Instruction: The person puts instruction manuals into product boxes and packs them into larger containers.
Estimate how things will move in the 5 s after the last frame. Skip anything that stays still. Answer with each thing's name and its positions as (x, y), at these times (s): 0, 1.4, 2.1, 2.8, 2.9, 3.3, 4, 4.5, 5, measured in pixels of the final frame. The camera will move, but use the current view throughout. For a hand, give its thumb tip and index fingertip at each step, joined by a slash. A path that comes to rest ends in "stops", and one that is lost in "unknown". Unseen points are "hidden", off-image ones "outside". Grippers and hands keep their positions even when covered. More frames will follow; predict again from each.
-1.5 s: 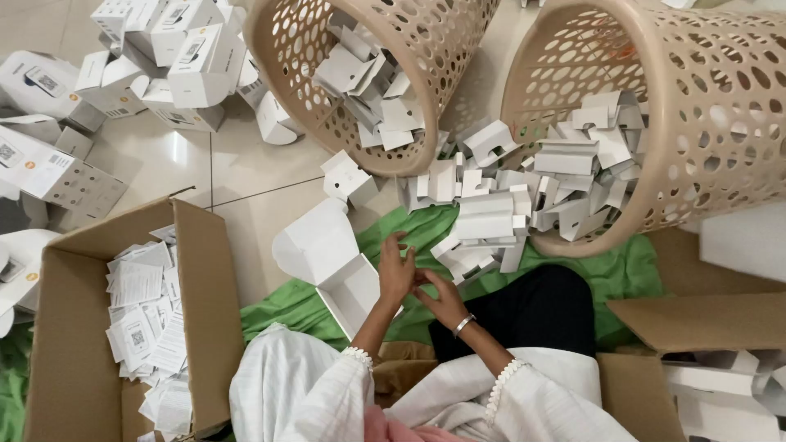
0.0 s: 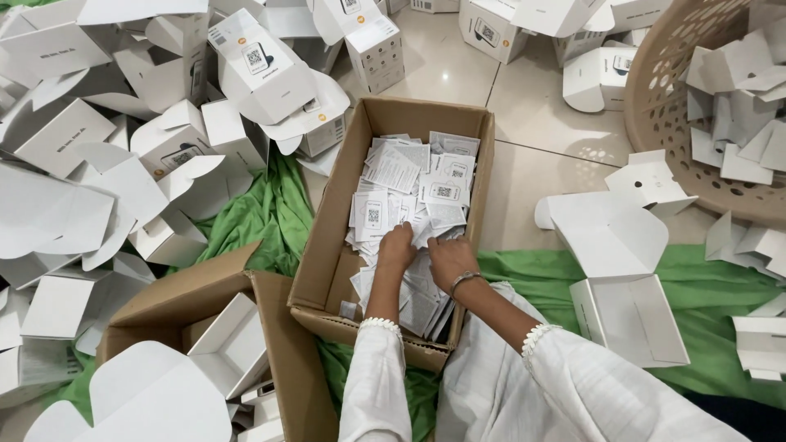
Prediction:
bunch of white instruction manuals: hidden (425, 215) (425, 229) (416, 228) (412, 227) (431, 232) (447, 225) (453, 220) (456, 222)
left hand: (413, 252)/(405, 232) (410, 210)/(417, 224) (444, 258)/(434, 219) (409, 219)/(406, 209) (396, 218)/(400, 213) (418, 204)/(428, 215) (424, 214)/(422, 210) (415, 213)/(385, 203) (369, 206)/(380, 209)
right hand: (435, 263)/(435, 250) (423, 239)/(441, 237) (430, 240)/(436, 220) (436, 247)/(439, 245) (437, 252)/(439, 248) (434, 243)/(439, 224) (434, 250)/(440, 240) (436, 243)/(444, 241) (436, 235)/(443, 235)

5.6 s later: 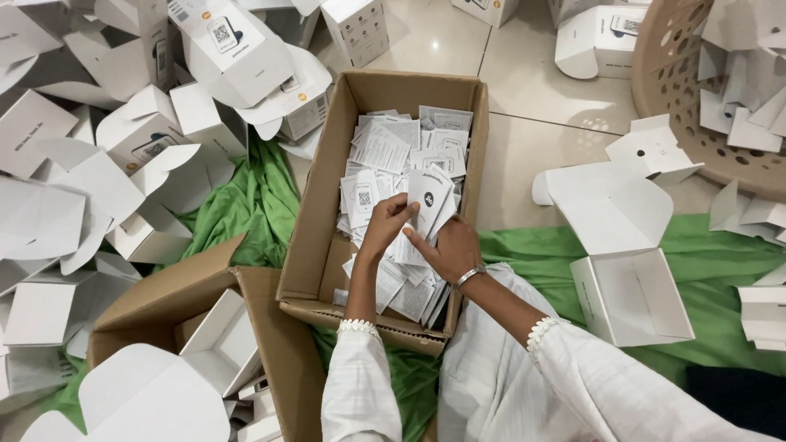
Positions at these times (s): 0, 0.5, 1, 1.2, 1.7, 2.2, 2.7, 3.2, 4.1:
bunch of white instruction manuals: (432, 204) (437, 204) (442, 201) (441, 202) (437, 215) (619, 303) (603, 316) (622, 337) (622, 337)
white cardboard insert with holes: (651, 150) (651, 150) (651, 150) (651, 150) (651, 150) (651, 150) (651, 150) (651, 150) outside
left hand: (416, 203)/(421, 203) (441, 277)/(439, 271) (421, 246)/(423, 238) (429, 240)/(430, 231) (388, 224)/(389, 217) (567, 271)/(566, 271) (544, 302)/(540, 298) (625, 283)/(626, 273) (731, 209)/(737, 195)
right hand: (411, 227)/(426, 230) (428, 221)/(444, 241) (432, 219)/(446, 240) (431, 220)/(445, 242) (438, 229)/(436, 234) (617, 309)/(623, 300) (610, 307)/(637, 284) (655, 324)/(663, 301) (695, 294)/(698, 276)

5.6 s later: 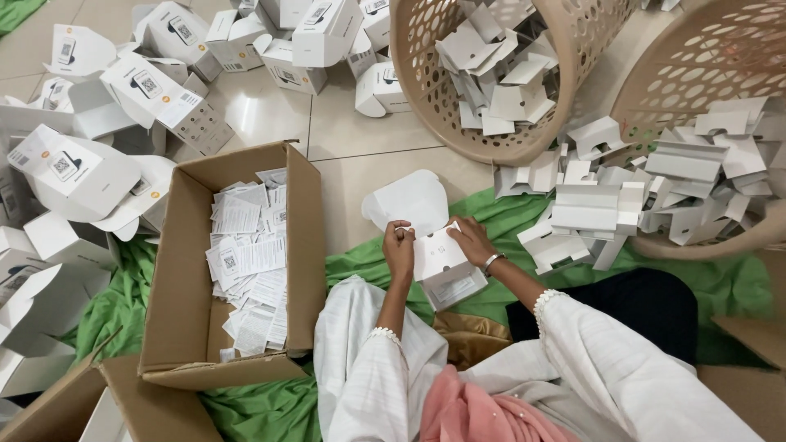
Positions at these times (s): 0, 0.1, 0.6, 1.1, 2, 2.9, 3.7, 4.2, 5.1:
white cardboard insert with holes: (437, 252) (436, 253) (438, 257) (439, 257) (514, 222) (487, 214) (487, 214) (487, 214) (473, 212)
folded white cardboard insert: (586, 207) (586, 207) (586, 207) (586, 207) (592, 196) (448, 241) (440, 250) (441, 249) (446, 260)
left hand: (411, 230)/(409, 226) (410, 230)/(409, 226) (413, 238)/(414, 235) (417, 237)/(418, 236) (500, 196)/(493, 192) (438, 245)/(427, 227) (440, 261)/(438, 242) (436, 261)/(431, 239) (433, 258)/(428, 234)
right hand: (449, 230)/(448, 229) (448, 231)/(446, 231) (445, 236)/(441, 237) (446, 237)/(445, 236) (580, 223)/(589, 197) (475, 252)/(484, 215) (463, 279)/(453, 272) (464, 275)/(450, 268) (479, 238)/(487, 188)

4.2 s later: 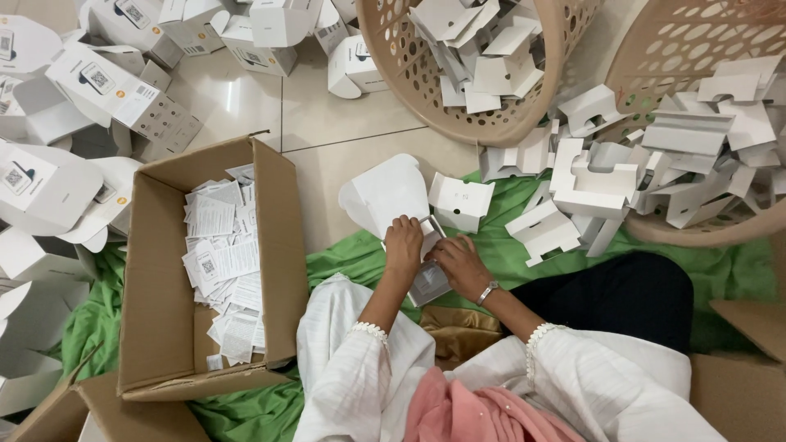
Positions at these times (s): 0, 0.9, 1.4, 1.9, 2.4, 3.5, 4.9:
white product box with hinged lid: (402, 231) (410, 230) (424, 239) (455, 244) (461, 240) stops
white cardboard insert with holes: (461, 201) (452, 197) (477, 192) (457, 260) stops
left hand: (416, 250)/(410, 228) (413, 247)/(407, 223) (401, 259)/(397, 239) (424, 228)/(423, 220) (426, 230)/(424, 222) (434, 229)/(438, 222) (434, 237)/(431, 220)
right hand: (445, 265)/(429, 258) (461, 224)/(467, 170) (483, 226)/(495, 173) (476, 289)/(464, 237) (469, 272)/(468, 239) (474, 234)/(466, 230) (467, 238)/(463, 235)

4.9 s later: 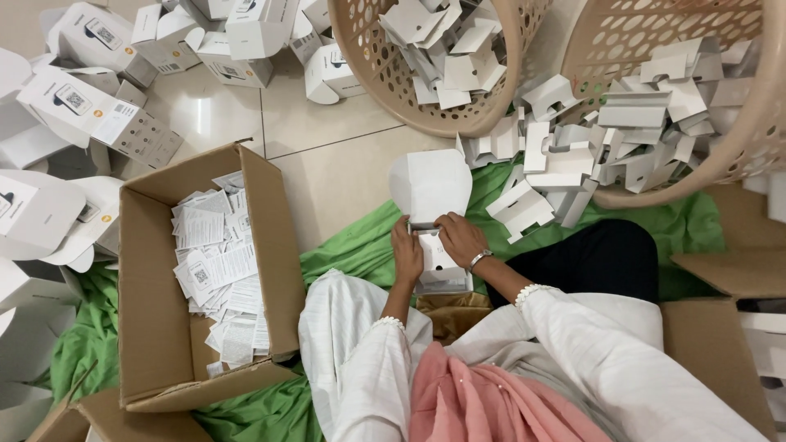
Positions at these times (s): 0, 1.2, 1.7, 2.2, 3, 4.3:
white product box with hinged lid: (437, 226) (415, 231) (427, 249) (435, 261) (438, 267) (339, 168)
left hand: (412, 231)/(407, 215) (395, 238)/(390, 233) (358, 244)/(377, 224) (371, 242)/(392, 225) (404, 255)/(396, 237) (326, 251)/(293, 240)
right hand: (443, 228)/(439, 226) (440, 270)/(434, 247) (482, 236)/(473, 232) (471, 217)/(459, 221) (454, 233)/(460, 240) (349, 139)/(350, 146)

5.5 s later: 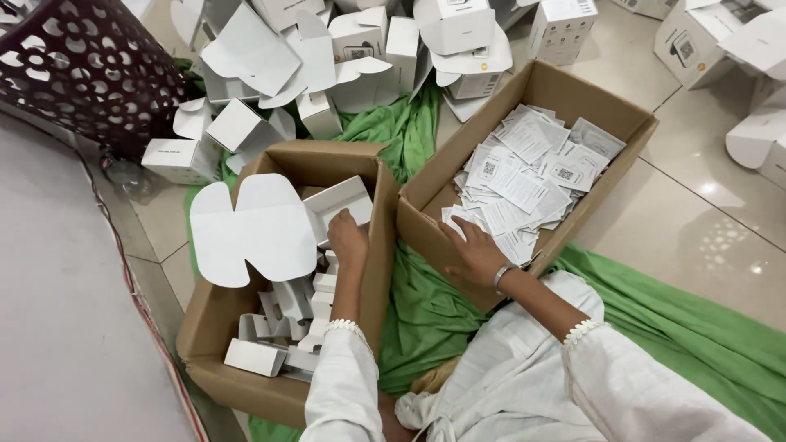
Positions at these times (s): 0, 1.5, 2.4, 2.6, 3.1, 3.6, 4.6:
white product box with hinged lid: (295, 223) (722, 331) (723, 349) (725, 349) (751, 340) stops
white cardboard insert with slot: outside outside outside (768, 351) (639, 245) (635, 264) (635, 264)
left hand: (355, 226)/(349, 212) (644, 341)/(642, 345) (681, 417)/(670, 409) (664, 373)/(664, 371) (533, 200)/(537, 195) (526, 214)/(540, 171) (519, 234)/(522, 185)
right hand: (445, 267)/(439, 223) (686, 411)/(683, 390) outside (749, 386)/(752, 370) (612, 267)/(617, 247) (553, 248)/(555, 247) (551, 228)/(558, 223)

